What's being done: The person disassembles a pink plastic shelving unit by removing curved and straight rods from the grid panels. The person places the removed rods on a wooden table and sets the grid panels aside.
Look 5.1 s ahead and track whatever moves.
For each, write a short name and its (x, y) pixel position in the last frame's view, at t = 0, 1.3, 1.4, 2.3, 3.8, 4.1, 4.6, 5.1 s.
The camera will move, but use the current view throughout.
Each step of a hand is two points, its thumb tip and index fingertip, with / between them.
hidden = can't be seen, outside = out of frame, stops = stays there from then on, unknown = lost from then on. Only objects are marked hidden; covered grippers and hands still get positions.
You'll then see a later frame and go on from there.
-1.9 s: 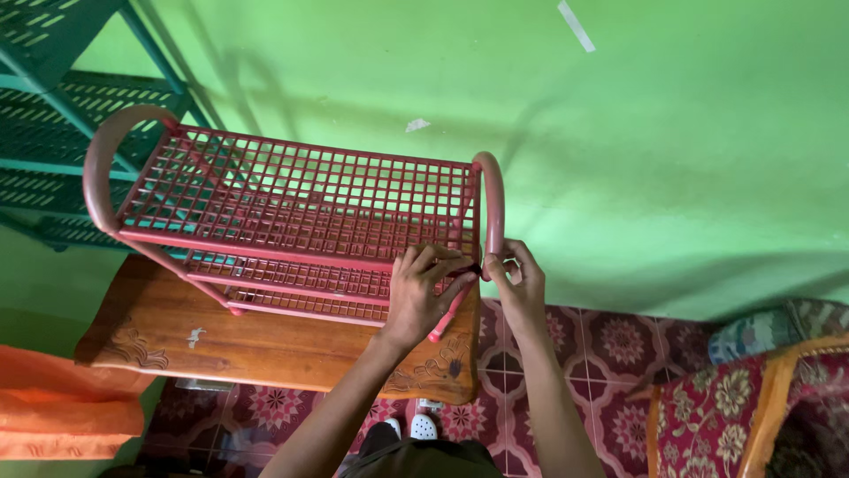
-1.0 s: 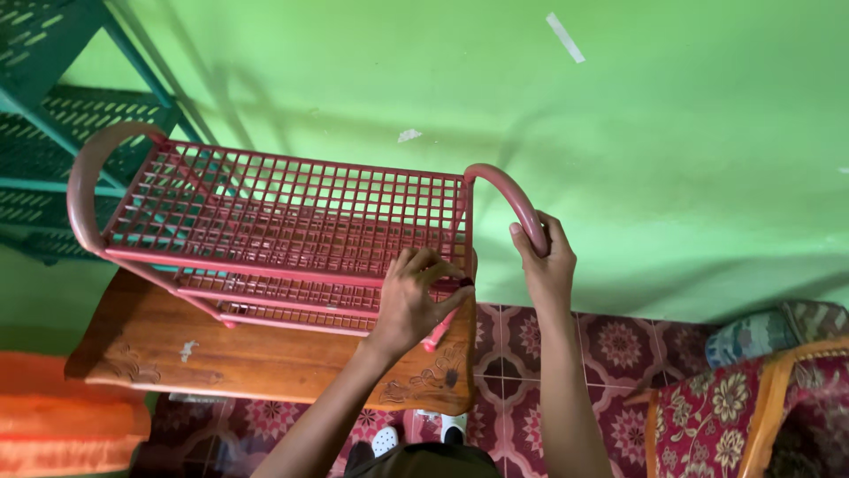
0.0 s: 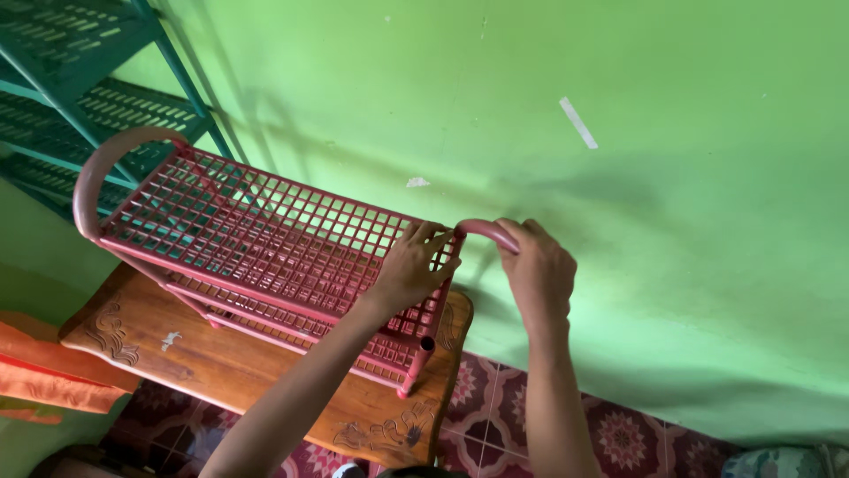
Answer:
pink curved handle rod: (494, 231) (380, 289) (367, 311) (104, 389) (114, 285) (120, 272) (143, 253) (135, 251)
left hand: (457, 261)/(455, 230) (311, 303)/(317, 297) (293, 329)/(308, 321) (12, 443)/(33, 454) (72, 318)/(67, 300) (82, 303)/(78, 282) (108, 282)/(97, 254) (107, 287)/(94, 255)
right hand: (498, 237)/(499, 220) (415, 362)/(401, 339) (400, 376)/(388, 352) (170, 431)/(176, 408) (143, 322)/(156, 304) (143, 309)/(152, 292) (160, 288)/(171, 279) (143, 294)/(159, 273)

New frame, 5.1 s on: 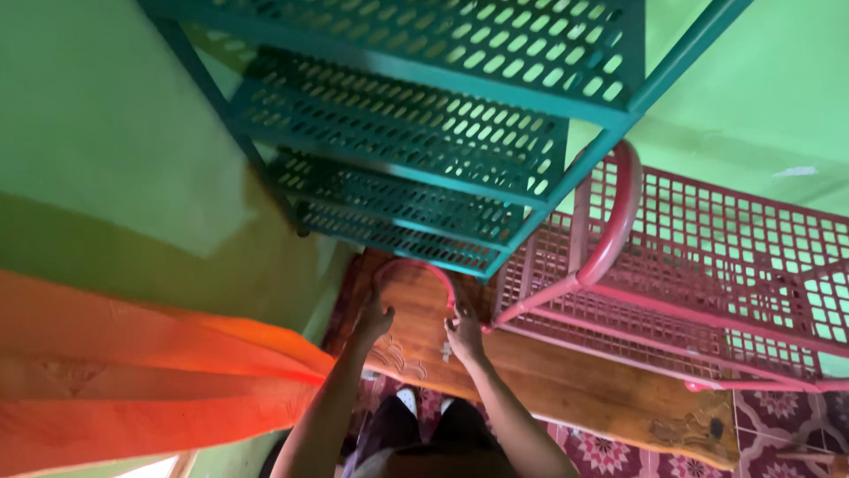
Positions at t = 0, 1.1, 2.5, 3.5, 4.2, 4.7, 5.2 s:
pink curved handle rod: (625, 202) (625, 202) (662, 197) (682, 177) (726, 188) (744, 266) (576, 257)
left hand: (397, 305)/(372, 269) (567, 360)/(544, 328) (633, 292)/(621, 274) (651, 226)/(647, 183) (663, 229)/(638, 196) (723, 285)/(698, 256) (513, 297)/(506, 295)
right hand: (444, 314)/(454, 289) (588, 397)/(584, 401) (658, 278)/(667, 278) (688, 173)/(711, 145) (725, 181)/(722, 176) (739, 283)/(714, 272) (654, 325)/(619, 302)

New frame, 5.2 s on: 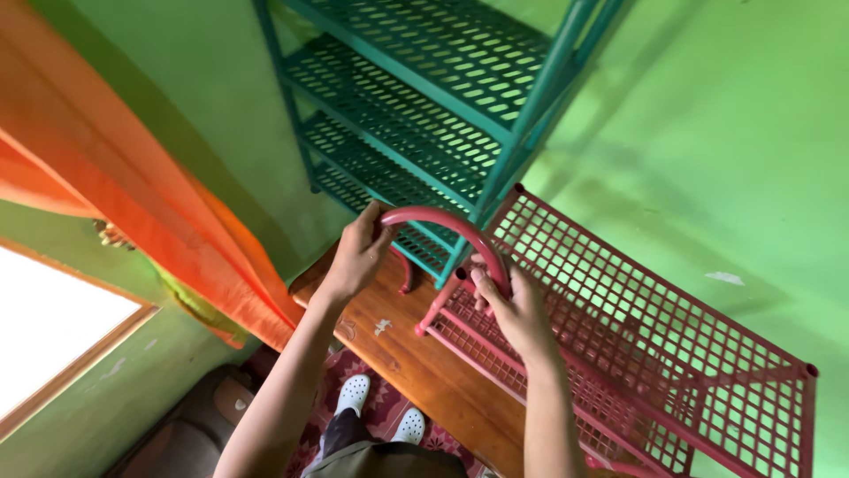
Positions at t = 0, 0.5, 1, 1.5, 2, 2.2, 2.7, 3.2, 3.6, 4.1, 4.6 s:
pink curved handle rod: (460, 226) (353, 198) (363, 215) (382, 224) (382, 230) (384, 233) stops
left hand: (394, 223)/(392, 222) (297, 202)/(292, 196) (320, 221)/(320, 203) (343, 233)/(342, 222) (352, 237)/(354, 224) (352, 240)/(352, 227) (362, 240)/(362, 239) (429, 247)/(419, 286) (450, 272)/(463, 263) (461, 285)/(470, 258) (468, 281)/(475, 261)
right hand: (475, 276)/(470, 265) (379, 265)/(383, 261) (379, 261)/(386, 257) (388, 271)/(397, 269) (387, 268)/(401, 261) (381, 271)/(405, 263) (385, 273)/(390, 273) (404, 302)/(409, 297) (469, 296)/(473, 244) (473, 302)/(465, 257) (482, 285)/(472, 254)

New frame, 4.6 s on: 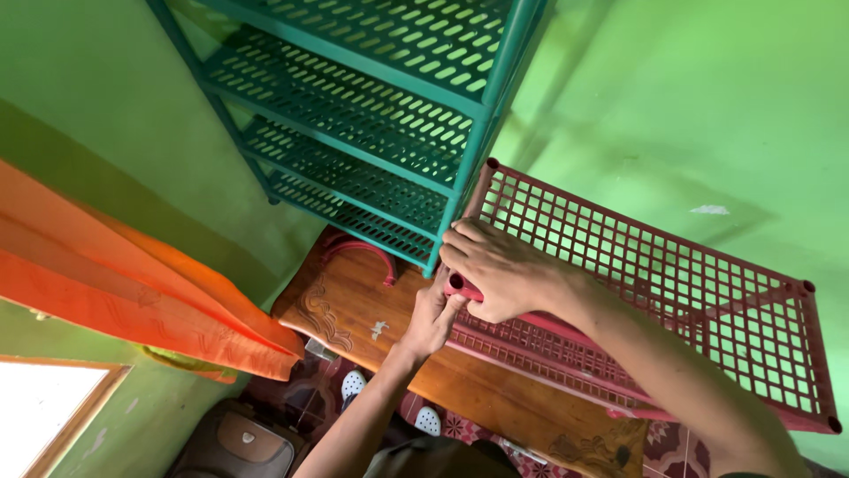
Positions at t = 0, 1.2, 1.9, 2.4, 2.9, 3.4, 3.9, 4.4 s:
pink plastic grid panel: (643, 295) (636, 291) (632, 282) (622, 280) (622, 280) (622, 280) (622, 280) (607, 261)
left hand: (466, 295)/(467, 268) (495, 260)/(489, 193) (472, 226)/(477, 189) (456, 217)/(465, 218) (503, 291)/(510, 277) (578, 359)/(592, 337) (738, 475)/(748, 455) (832, 447)/(810, 420)
right hand: (482, 297)/(463, 267) (492, 166)/(498, 181) (501, 156)/(512, 185) (516, 158)/(525, 154) (585, 265)/(590, 266) (657, 386)/(669, 374) outside outside/(822, 409)

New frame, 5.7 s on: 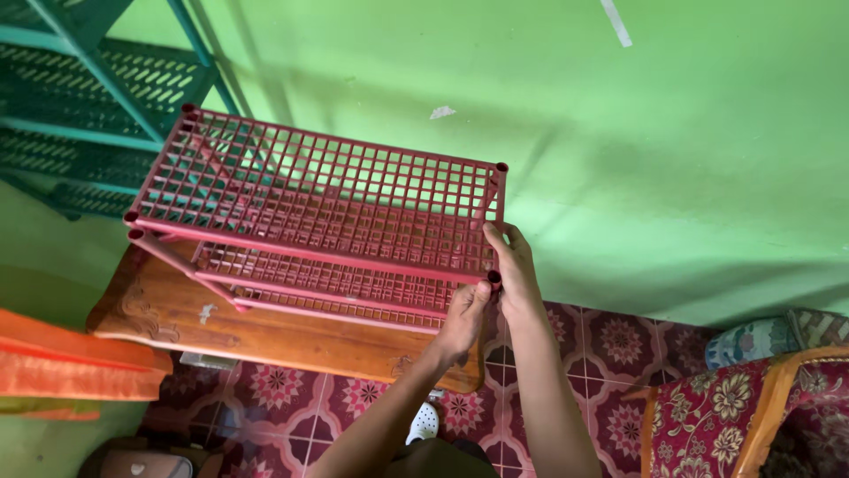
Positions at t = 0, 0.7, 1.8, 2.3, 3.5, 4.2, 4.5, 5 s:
pink plastic grid panel: (325, 197) (319, 200) (333, 203) (314, 214) (168, 403) (114, 405) (127, 383) (125, 361)
left hand: (483, 284)/(502, 294) (430, 274)/(450, 268) (400, 275)/(390, 259) (353, 302)/(326, 270) outside outside (100, 443)/(108, 430) (101, 408)/(106, 395)
right hand: (488, 226)/(485, 222) (486, 226)/(477, 242) (488, 197)/(502, 176) (501, 225)/(513, 197) (258, 431)/(274, 417) (185, 399)/(204, 392) (181, 361)/(200, 356) (162, 347)/(177, 329)

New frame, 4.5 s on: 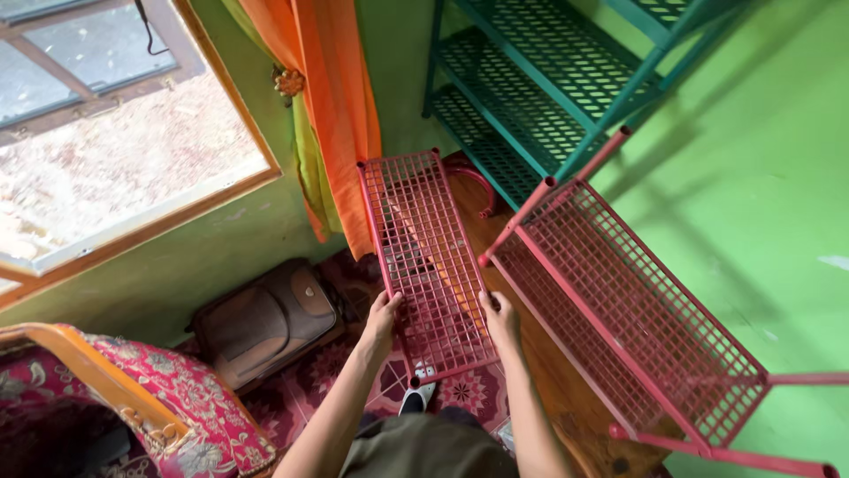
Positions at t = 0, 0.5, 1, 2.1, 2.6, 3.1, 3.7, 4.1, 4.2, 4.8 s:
pink plastic grid panel: (424, 266) (422, 242) (418, 217) (419, 185) (423, 181) (436, 163) stops
pink straight rod: (531, 203) (531, 203) (531, 203) (531, 203) (531, 203) (531, 203) (529, 221) (548, 204) (554, 200) (510, 258)
left hand: (399, 293)/(404, 287) (398, 264)/(402, 257) (393, 235)/(394, 229) (424, 260)/(425, 229) (443, 258)/(443, 229) (516, 227)/(517, 204) (517, 222)/(518, 211) (522, 216)/(523, 203) (523, 213)/(527, 196) (490, 257)/(490, 259)
right hand: (483, 295)/(485, 300) (464, 266)/(472, 261) (442, 294)/(466, 253) (457, 267)/(459, 242) (463, 265)/(469, 249) (534, 201)/(560, 191) (538, 170)/(531, 196) (556, 152)/(548, 177) (565, 146)/(554, 173) (550, 215)/(533, 215)

